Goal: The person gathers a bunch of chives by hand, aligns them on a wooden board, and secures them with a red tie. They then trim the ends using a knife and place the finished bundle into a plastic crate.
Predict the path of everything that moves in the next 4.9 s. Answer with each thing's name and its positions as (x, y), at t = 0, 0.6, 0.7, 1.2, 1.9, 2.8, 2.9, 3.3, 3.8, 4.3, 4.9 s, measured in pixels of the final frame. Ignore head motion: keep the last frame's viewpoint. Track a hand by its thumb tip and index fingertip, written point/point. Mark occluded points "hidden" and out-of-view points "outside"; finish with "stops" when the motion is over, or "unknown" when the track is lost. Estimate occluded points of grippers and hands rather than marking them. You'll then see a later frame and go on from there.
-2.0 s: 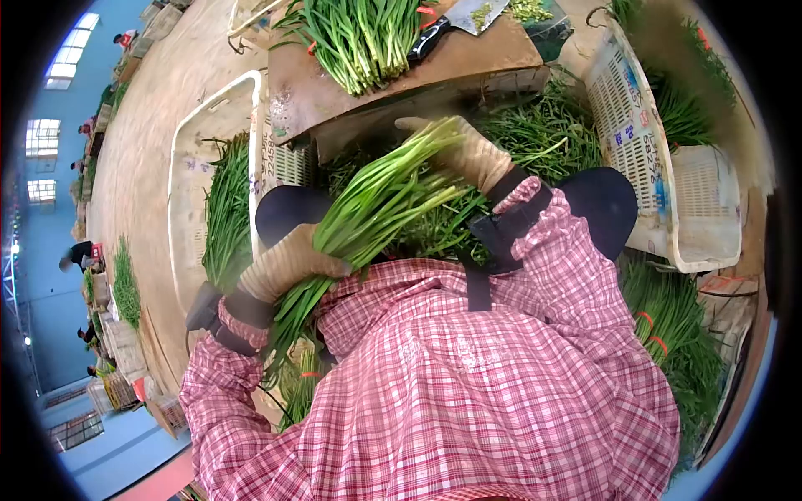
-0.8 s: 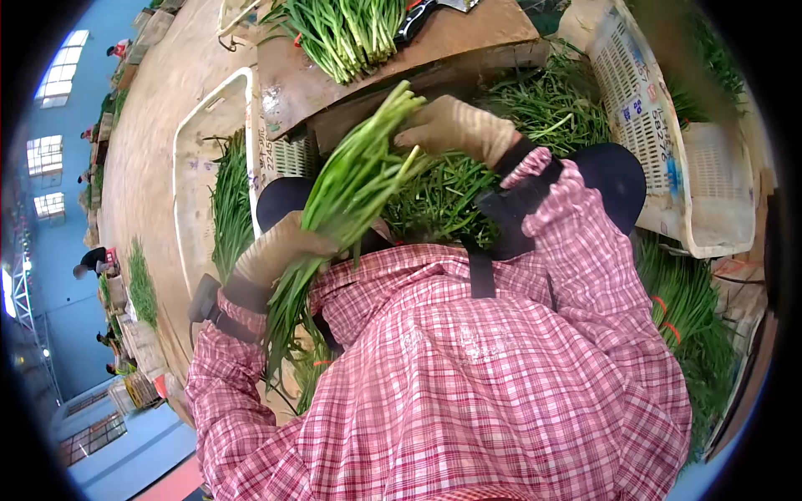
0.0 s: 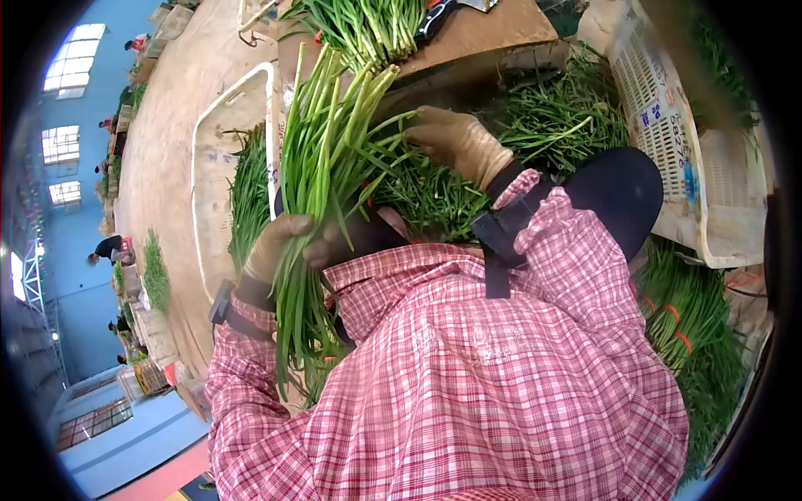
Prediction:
large handful of chives: (313, 194) (315, 190) (310, 194) (308, 203) (343, 186) (310, 185) (310, 156) (461, 60) (478, 76) (516, 51) (598, 60)
left hand: (306, 216)/(333, 206) (309, 219)/(331, 206) (302, 222)/(324, 212) (309, 231)/(330, 207) (347, 237)/(360, 212) (308, 224)/(328, 192) (314, 204)/(337, 167) (473, 119)/(474, 87) (474, 119)/(479, 89) (514, 98)/(529, 82) (486, 47)/(490, 26)
right hand: (415, 136)/(409, 123) (448, 99)/(448, 96) (506, 80)/(507, 74) (442, 104)/(446, 100) (498, 61)/(506, 55) (493, 147)/(507, 108) (480, 136)/(500, 96) (609, 51)/(582, 44) (628, 25)/(634, 29) (597, 19)/outside unknown

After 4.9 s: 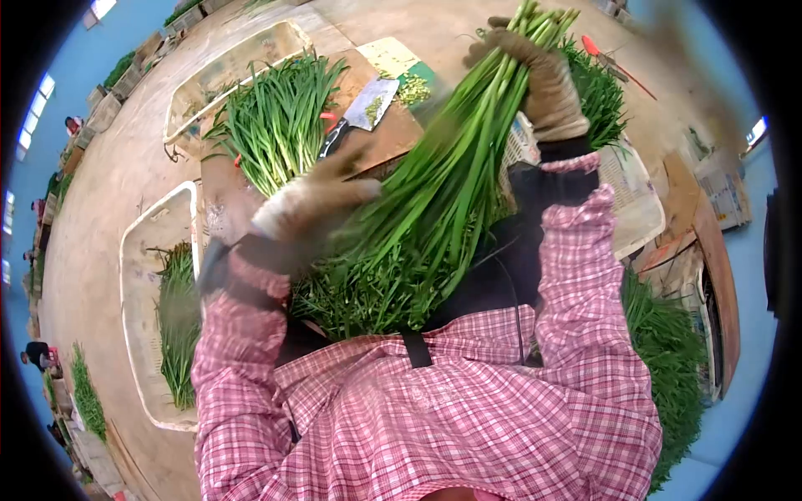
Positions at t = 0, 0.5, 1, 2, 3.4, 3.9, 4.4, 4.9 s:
large handful of chives: (457, 157) (443, 222) (328, 163) (162, 194) (196, 239) (198, 237) (189, 246) (259, 80)
left hand: (379, 170)/(380, 149) (389, 192)/(464, 199) (351, 191)/(365, 153) (201, 187)/(201, 173) (180, 223)/(181, 210) (202, 215)/(208, 208) (211, 232)/(219, 221) (234, 65)/(251, 67)
right hand: (507, 29)/(493, 22) (419, 315)/(425, 313) (414, 194)/(408, 164) (150, 140)/(163, 140) (308, 235)/(307, 237) (333, 217)/(332, 205) (321, 274)/(318, 210) (290, 151)/(294, 128)

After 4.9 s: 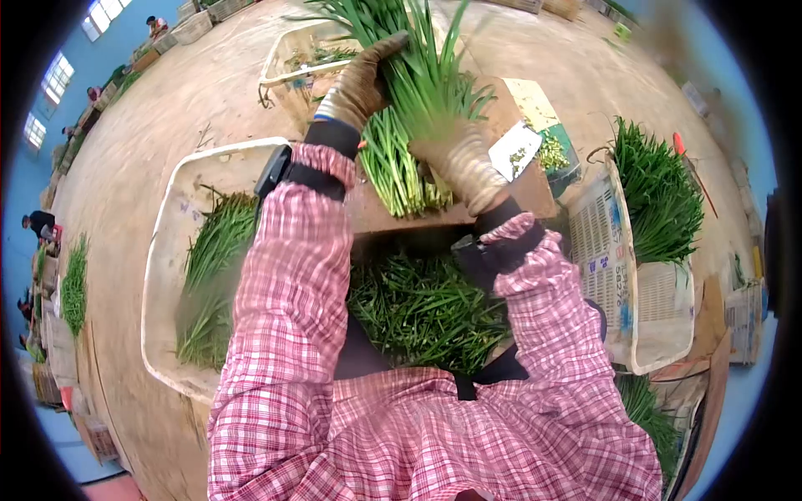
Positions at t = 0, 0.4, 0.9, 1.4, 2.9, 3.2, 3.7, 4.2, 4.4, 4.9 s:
large handful of chives: (420, 69) (417, 121) hidden hidden hidden hidden hidden hidden hidden hidden
thick bundle of chives: (399, 157) (399, 157) (399, 157) (399, 157) (399, 157) (399, 157) (399, 157) (403, 119) stops
red tie: (362, 145) (362, 145) (362, 145) (362, 145) (362, 145) (476, 146) (478, 136) (459, 133) (450, 131) (425, 128)
left hand: (402, 40)/(414, 50) (372, 79)/(361, 97) (440, 132)/(397, 97) (449, 136)/(449, 112) (417, 127)/(422, 112) (361, 123)/(358, 113) (359, 146)/(353, 142) (417, 144)/(414, 143) (417, 143)/(413, 142) (396, 138)/(394, 138)
right hand: (421, 161)/(433, 137) (419, 169)/(426, 175) (436, 170)/(456, 160) (418, 245)/(418, 242) (449, 169)/(452, 163) (476, 146)/(488, 141) (481, 134)/(479, 133) (424, 131)/(420, 127) (425, 132)/(424, 129) (430, 125)/(430, 124)

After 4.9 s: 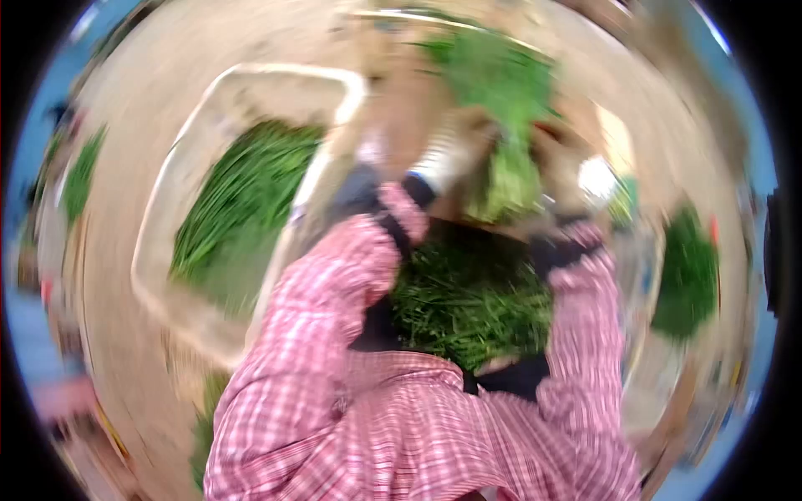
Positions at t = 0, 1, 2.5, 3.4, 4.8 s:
small handful of chives: hidden (268, 279) (185, 177) (307, 267) (408, 185)
red tie: (536, 133) hidden (578, 170) stops
left hand: (496, 126)/(490, 125) (257, 306)/(254, 296) (213, 180)/(230, 166) (312, 260)/(295, 234) (434, 203)/(442, 192)
right hand: (534, 128)/(530, 125) (358, 141)/(355, 131) (235, 215)/(240, 181) (484, 293)/(479, 282) (472, 328)/(478, 319)

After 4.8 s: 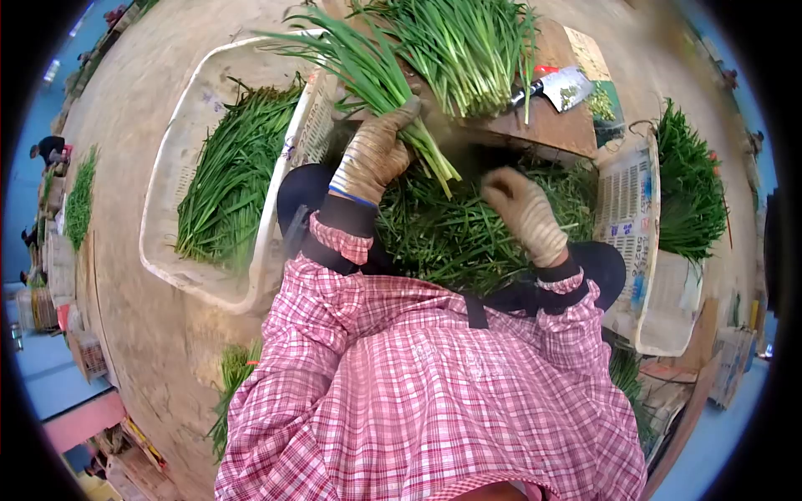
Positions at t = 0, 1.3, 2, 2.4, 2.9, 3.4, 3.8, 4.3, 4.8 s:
small handful of chives: (382, 88) (402, 104) (399, 103) (345, 83) (363, 91) (355, 102) (425, 21) (463, 36) hidden
left hand: (409, 98)/(415, 91) (428, 126)/(445, 120) (436, 122)/(449, 121) (364, 79)/(378, 70) (386, 92)/(393, 78) (419, 112)/(421, 103) (453, 0)/outside (460, 3)/outside (490, 47)/(499, 47)
right hand: (469, 209)/(473, 203) (446, 189)/(470, 150) (442, 172)/(467, 158) (517, 160)/(512, 149) (476, 140)/(464, 147) (474, 152)/(489, 120) (472, 139)/(495, 140) (479, 61)/(490, 79) (486, 70)/(494, 77)

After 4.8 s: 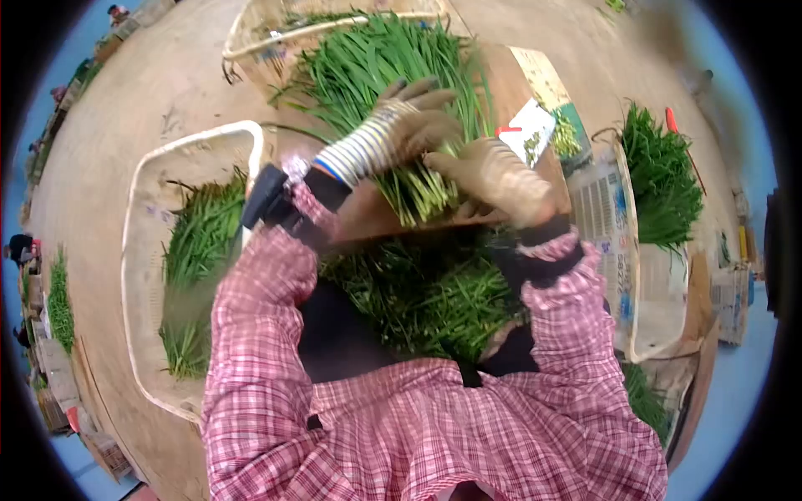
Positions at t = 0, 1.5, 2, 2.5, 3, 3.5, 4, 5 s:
thick bundle of chives: (395, 106) (395, 106) (395, 106) (395, 106) (395, 106) (395, 106) (407, 113) (376, 118)
red tie: (508, 130) (508, 130) (495, 128) (486, 132) (492, 132) (486, 127) (489, 125) hidden
left hand: (443, 129)/(452, 122) (439, 143)/(452, 129) (431, 134)/(442, 98) (327, 150)/(322, 142) (344, 148)/(342, 144) (357, 144)/(356, 136) (365, 130)/(362, 134) (441, 147)/(423, 147)
right hand: (445, 171)/(454, 169) (492, 174)/(496, 180) (490, 118)/(489, 128) (480, 133)/(477, 116) (493, 124)/(504, 126) (491, 115)/(489, 117) (493, 107)/(492, 108) (435, 125)/(434, 122)

